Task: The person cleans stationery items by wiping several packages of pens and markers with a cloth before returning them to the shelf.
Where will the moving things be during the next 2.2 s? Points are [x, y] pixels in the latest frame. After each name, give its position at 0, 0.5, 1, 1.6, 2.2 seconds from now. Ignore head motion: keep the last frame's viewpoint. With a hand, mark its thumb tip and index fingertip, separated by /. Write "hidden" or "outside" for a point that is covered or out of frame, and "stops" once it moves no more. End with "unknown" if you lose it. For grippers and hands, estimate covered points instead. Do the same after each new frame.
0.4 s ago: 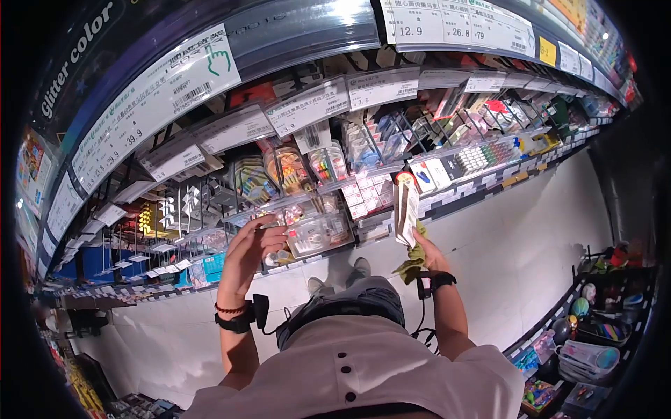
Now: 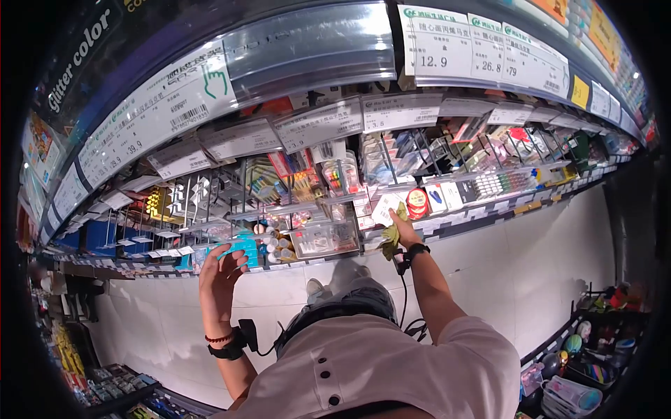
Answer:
yellow-green cloth: [391, 239] [407, 243] [464, 272] [476, 289] [468, 277]
left hand: [214, 260]/[227, 245] [231, 140]/[229, 130] [238, 92]/[238, 87] [249, 85]/[250, 81] [231, 121]/[230, 115]
right hand: [391, 211]/[390, 210] [403, 218]/[410, 221] [477, 251]/[470, 249] [491, 273]/[485, 272] [483, 258]/[474, 258]

